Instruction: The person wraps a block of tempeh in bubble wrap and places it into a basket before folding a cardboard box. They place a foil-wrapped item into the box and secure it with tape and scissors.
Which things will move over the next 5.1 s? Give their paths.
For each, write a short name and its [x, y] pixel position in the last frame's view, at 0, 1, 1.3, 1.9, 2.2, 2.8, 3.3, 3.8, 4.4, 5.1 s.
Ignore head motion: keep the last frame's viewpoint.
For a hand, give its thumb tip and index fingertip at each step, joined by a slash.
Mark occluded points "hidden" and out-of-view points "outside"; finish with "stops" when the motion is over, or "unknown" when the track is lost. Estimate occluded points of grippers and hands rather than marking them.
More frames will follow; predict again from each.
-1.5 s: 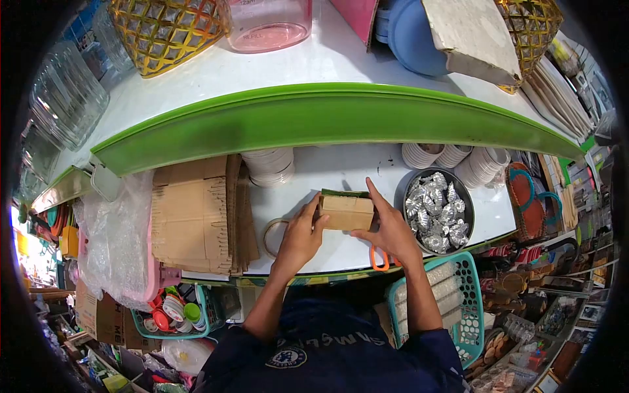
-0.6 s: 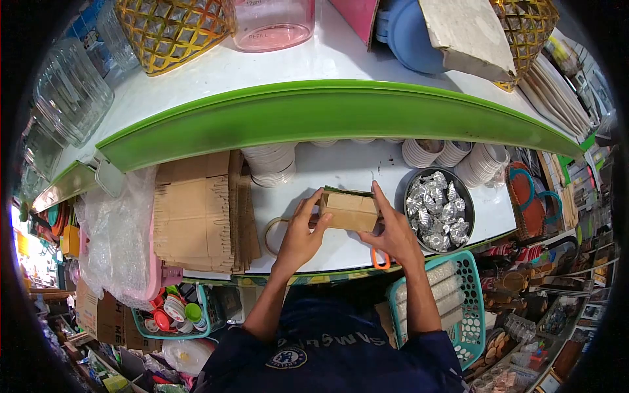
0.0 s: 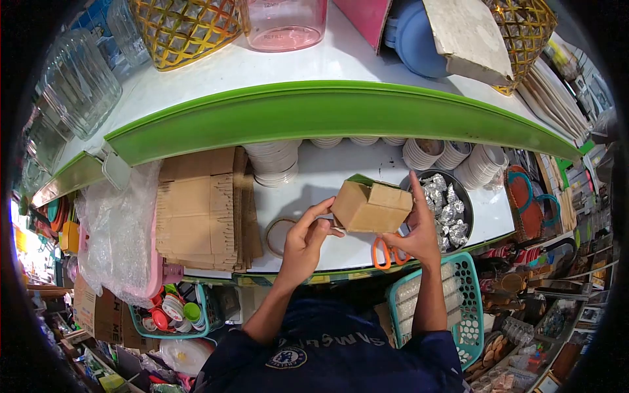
small brown cardboard box: [371, 205] [370, 216] [368, 219] [369, 237] [373, 240] [375, 231] [379, 214] [360, 225] [350, 240] [344, 241]
left hand: [326, 220]/[333, 198] [335, 245]/[334, 231] [340, 245]/[333, 229] [341, 247]/[328, 233] [340, 245]/[333, 240] [338, 246]/[335, 231] [352, 257]/[350, 228] [324, 240]/[344, 229] [318, 247]/[335, 242] [330, 284]/[342, 273]
right hand: [379, 233]/[409, 170] [376, 241]/[410, 179] [374, 243]/[410, 181] [377, 257]/[412, 190] [382, 263]/[412, 192] [380, 256]/[411, 188] [382, 244]/[418, 183] [371, 244]/[390, 204] [362, 259]/[381, 213] [359, 256]/[365, 210]

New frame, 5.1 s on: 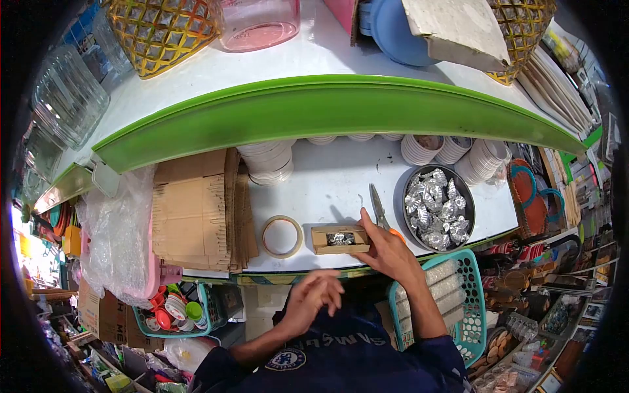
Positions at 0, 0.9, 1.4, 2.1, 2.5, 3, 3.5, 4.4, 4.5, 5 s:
small brown cardboard box: [340, 240] [343, 238] [339, 238] [331, 244] [330, 244] [329, 241] [332, 244] [336, 247] [336, 248] [332, 256]
left hand: [325, 284]/[338, 273] [325, 248]/[323, 228] [320, 251]/[321, 236] [322, 250]/[317, 236] [322, 253]/[319, 245] [322, 252]/[318, 248] [323, 253]/[321, 247] [346, 298]/[350, 283] [351, 298]/[354, 279] [339, 282]/[353, 275]
right hand: [356, 255]/[360, 208] [359, 248]/[375, 207] [359, 242]/[367, 214] [328, 235]/[328, 233] [326, 236]/[326, 231] [327, 230]/[330, 201] [326, 231]/[330, 219] [320, 236]/[314, 228] [319, 238]/[313, 228] [318, 242]/[316, 232]

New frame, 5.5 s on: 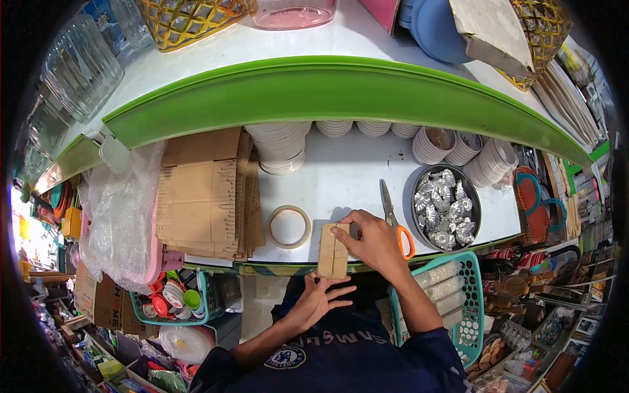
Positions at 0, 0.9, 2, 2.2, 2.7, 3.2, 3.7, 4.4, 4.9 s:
small brown cardboard box: [333, 251] [343, 258] [352, 247] [352, 248] [349, 250] [344, 249] [348, 249] [268, 298] [172, 307]
left hand: [323, 274]/[332, 274] [323, 267]/[320, 247] [327, 241]/[331, 227] [326, 241]/[333, 227] [329, 248]/[326, 229] [322, 247]/[322, 228] [323, 244]/[325, 229] [249, 305]/[239, 270] [168, 321]/[149, 288]
right hand: [333, 233]/[346, 223] [358, 252]/[361, 231] [370, 246]/[370, 231] [365, 253]/[368, 232] [366, 247]/[366, 231] [357, 254]/[364, 223] [364, 248]/[366, 227] [282, 301]/[280, 270] [180, 311]/[178, 277]

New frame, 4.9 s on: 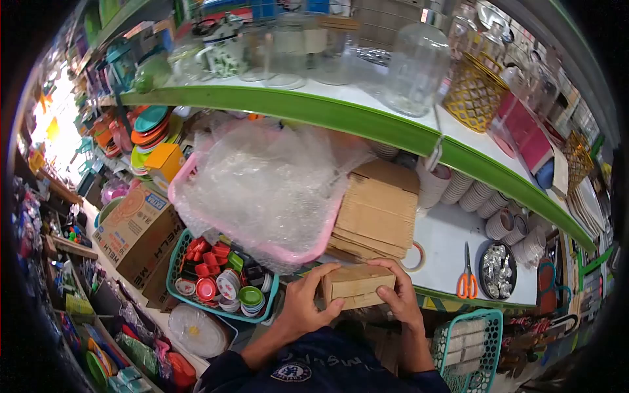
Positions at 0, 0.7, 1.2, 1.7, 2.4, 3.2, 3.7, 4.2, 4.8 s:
small brown cardboard box: [359, 286] [322, 242] [302, 205] [327, 196] [273, 225] [273, 227] [374, 256] [460, 285] [474, 263]
clear bubble wrap sheet: [263, 192] [255, 196] [250, 188] [237, 186] [229, 196] [255, 196] [301, 225] [430, 283] [459, 247]
left hand: [343, 300]/[335, 265] [232, 208]/[227, 201] [177, 189]/[188, 175] [151, 174]/[157, 155] [151, 164]/[170, 150] [172, 154]/[184, 142] [208, 172]/[227, 152] [421, 242]/[430, 228] [476, 203]/[477, 197]
right hand: [374, 289]/[371, 261] [341, 244]/[332, 221] [323, 206]/[314, 194] [348, 196]/[340, 192] [290, 222]/[278, 195] [289, 225]/[280, 194] [408, 243]/[371, 218] [481, 283]/[464, 265] [485, 267]/[483, 258]

